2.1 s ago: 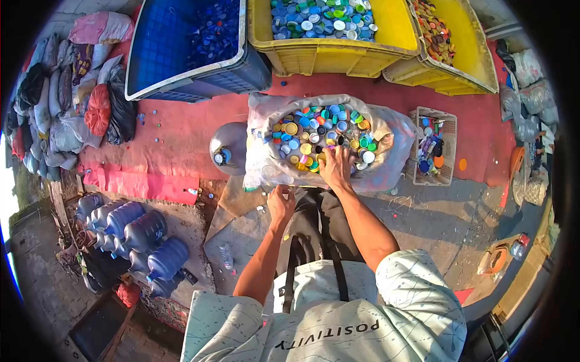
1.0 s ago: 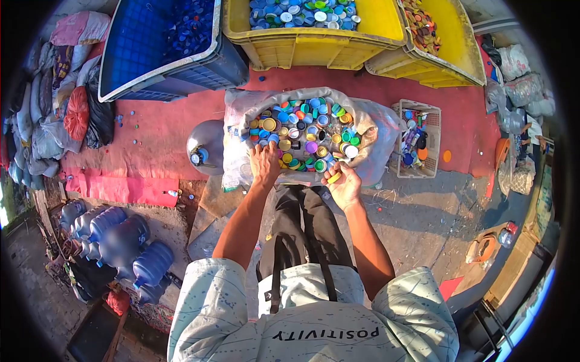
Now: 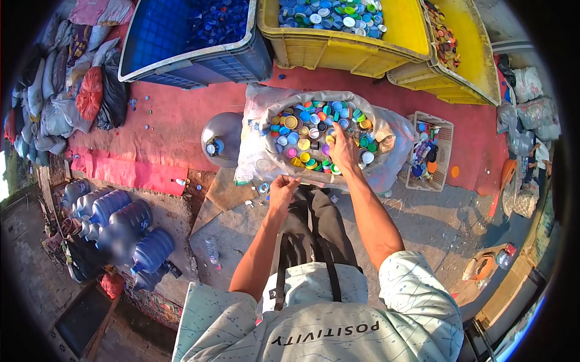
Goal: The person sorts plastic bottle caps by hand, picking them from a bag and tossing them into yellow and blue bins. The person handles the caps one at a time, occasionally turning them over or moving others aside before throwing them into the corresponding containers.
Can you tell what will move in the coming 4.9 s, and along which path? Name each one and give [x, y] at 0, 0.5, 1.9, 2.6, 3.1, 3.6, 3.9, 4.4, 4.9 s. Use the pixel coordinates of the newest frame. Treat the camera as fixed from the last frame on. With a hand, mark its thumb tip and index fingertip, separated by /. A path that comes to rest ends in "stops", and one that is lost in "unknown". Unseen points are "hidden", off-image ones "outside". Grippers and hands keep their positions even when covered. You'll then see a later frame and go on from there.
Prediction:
bunch of yellow and gold caps: [333, 138] [349, 154] [308, 130] [369, 208] [453, 164] hidden hidden hidden hidden
bunch of yellow and gold caps: [287, 186] [303, 156] [268, 187] [311, 183] [447, 140] hidden hidden hidden hidden
left hand: [299, 179]/[293, 183] [306, 156]/[298, 145] [260, 178]/[271, 174] [308, 166]/[318, 170] [458, 104]/[459, 126] [325, 107]/[325, 127] [254, 203]/[255, 205] [284, 206]/[280, 208] [293, 180]/[291, 183]
right hand: [331, 142]/[335, 125] [347, 156]/[347, 144] [303, 135]/[309, 124] [377, 198]/[364, 188] [475, 166]/[458, 149] [441, 167]/[429, 156] [368, 184]/[373, 178] [353, 159]/[361, 148] [366, 164]/[382, 149]

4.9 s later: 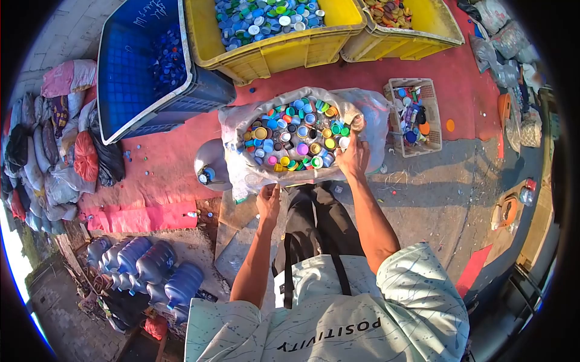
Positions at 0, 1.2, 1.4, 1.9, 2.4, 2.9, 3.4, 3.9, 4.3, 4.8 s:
bunch of white caps: [344, 143] [342, 172] [341, 166] [339, 164] [312, 160] [301, 156] [290, 152] [281, 149] [317, 166] [330, 164]
bunch of white and clear caps: hidden hidden [284, 139] [273, 148] [294, 161] [276, 172] [255, 196] [260, 183] [260, 163] [272, 154]
left hand: [277, 185]/[277, 188] [286, 140]/[282, 139] [287, 143]/[281, 137] [280, 147]/[274, 145] [297, 156]/[300, 157] [267, 164]/[275, 164] [251, 186]/[253, 184] [250, 176]/[253, 178] [268, 158]/[267, 159] [282, 150]/[281, 153]
right hand: [342, 150]/[352, 131] [336, 178]/[350, 159] [335, 172]/[346, 155] [333, 168]/[336, 161] [307, 168]/[307, 152] [307, 147]/[319, 128] [260, 156]/[256, 142] [280, 148]/[279, 134] [321, 154]/[310, 152] [334, 152]/[328, 152]

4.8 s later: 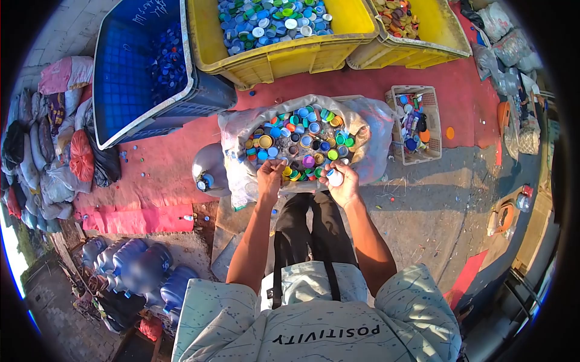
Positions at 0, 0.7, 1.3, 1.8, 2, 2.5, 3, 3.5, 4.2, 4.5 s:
bunch of white caps: [335, 177] [345, 183] [352, 186] [352, 203] [356, 200] [360, 205] [356, 216] [344, 198] [347, 190] [345, 185]
bunch of white and clear caps: [275, 165] [291, 151] [297, 168] [314, 200] [306, 194] hidden hidden hidden hidden [289, 185]
left hand: [286, 161]/[284, 164] [296, 156]/[290, 146] [294, 156]/[305, 159] [312, 189]/[319, 179] [309, 175]/[310, 176] [291, 163]/[287, 169] [293, 131]/[286, 137] [291, 133]/[278, 133] [283, 144]/[284, 148] [287, 173]/[291, 172]
right hand: [340, 165]/[334, 165] [348, 175]/[341, 168] [358, 174]/[350, 167] [354, 207]/[348, 190] [355, 196]/[349, 181] [362, 202]/[353, 187] [360, 212]/[350, 196] [345, 196]/[338, 179] [352, 188]/[337, 174] [357, 176]/[336, 164]

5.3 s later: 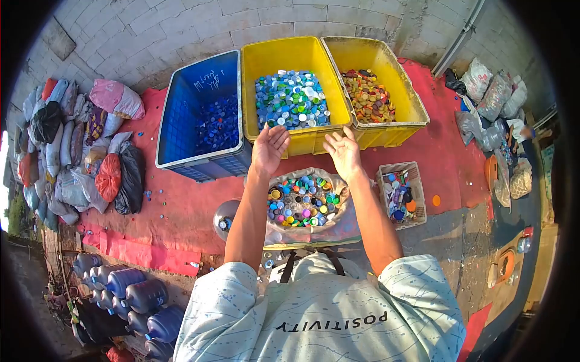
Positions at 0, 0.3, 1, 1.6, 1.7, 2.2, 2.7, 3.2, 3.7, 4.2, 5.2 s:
bunch of blue and white caps: hidden hidden hidden hidden hidden hidden hidden hidden [321, 193] [324, 214] [319, 213]
left hand: [264, 127]/[277, 131] [265, 224]/[270, 224] [262, 202]/[247, 200] [247, 207]/[250, 199] [246, 207]/[253, 201] [253, 202]/[257, 205] [259, 199]/[248, 200] [274, 226]/[260, 227] [278, 221]/[266, 217] [275, 203]/[270, 194] [270, 209]/[273, 206]
right hand: [338, 141]/[343, 126] [336, 231]/[338, 226] [340, 192]/[350, 183] [350, 192]/[348, 191] [345, 189]/[342, 188] [346, 192]/[343, 189] [347, 189]/[350, 186] [325, 202]/[326, 188] [321, 197]/[324, 184] [332, 204]/[326, 205] [313, 216]/[319, 204]

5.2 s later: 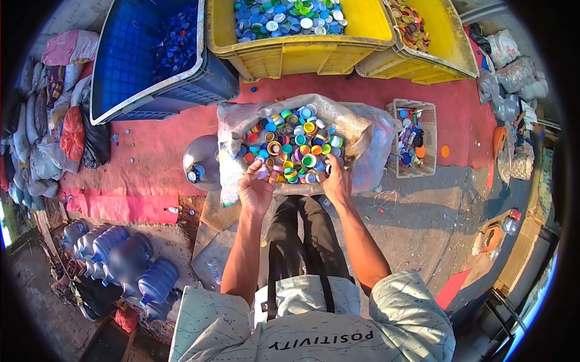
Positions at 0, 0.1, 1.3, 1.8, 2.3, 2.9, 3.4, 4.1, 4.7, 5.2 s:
bunch of blue and white caps: [328, 168] [320, 166] [359, 191] [358, 189] [331, 169] [322, 166] [321, 182] [310, 213] hidden hidden
bunch of white and pale caps: [260, 169] [264, 188] hidden hidden [301, 177] [276, 177] [250, 218] [271, 213] hidden hidden
left hand: [254, 169]/[259, 162] [261, 180]/[265, 178] [326, 181]/[327, 166] [326, 180]/[324, 164] [306, 176]/[302, 169] [283, 178]/[275, 173] [250, 214]/[248, 201] [253, 202]/[270, 189] outside/[259, 5] [299, 180]/[297, 174]
right hand: [320, 173]/[330, 156] [317, 171]/[326, 151] [371, 188]/[361, 182] [363, 182]/[358, 179] [325, 170]/[333, 163] [319, 171]/[327, 158] [316, 174]/[326, 173] [321, 198]/[304, 197] [440, 64]/[405, 38] [345, 204]/[349, 189]

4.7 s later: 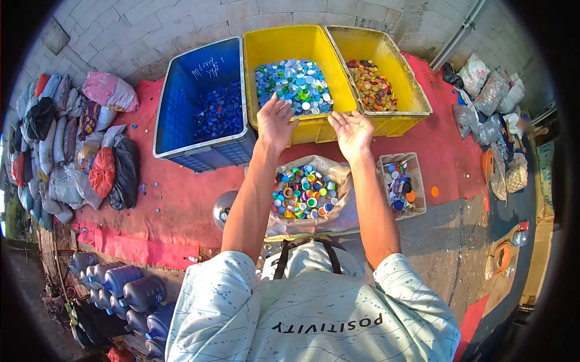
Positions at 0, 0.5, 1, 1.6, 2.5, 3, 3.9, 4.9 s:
small bunch of reddish caps: hidden hidden hidden hidden [308, 202] [303, 201] [296, 212] hidden
left hand: [274, 97]/[283, 103] [306, 208]/[304, 204] [310, 197]/[312, 190] [313, 193]/[311, 185] [308, 198]/[311, 205] [303, 198]/[308, 204] [293, 203]/[295, 208] [296, 200]/[292, 195]
right hand: [353, 116]/[347, 109] [339, 222]/[342, 215] [339, 226]/[340, 215] [331, 212]/[333, 201] [313, 206]/[316, 186] [309, 206]/[310, 190] [326, 191]/[333, 173] [332, 194]/[330, 196]

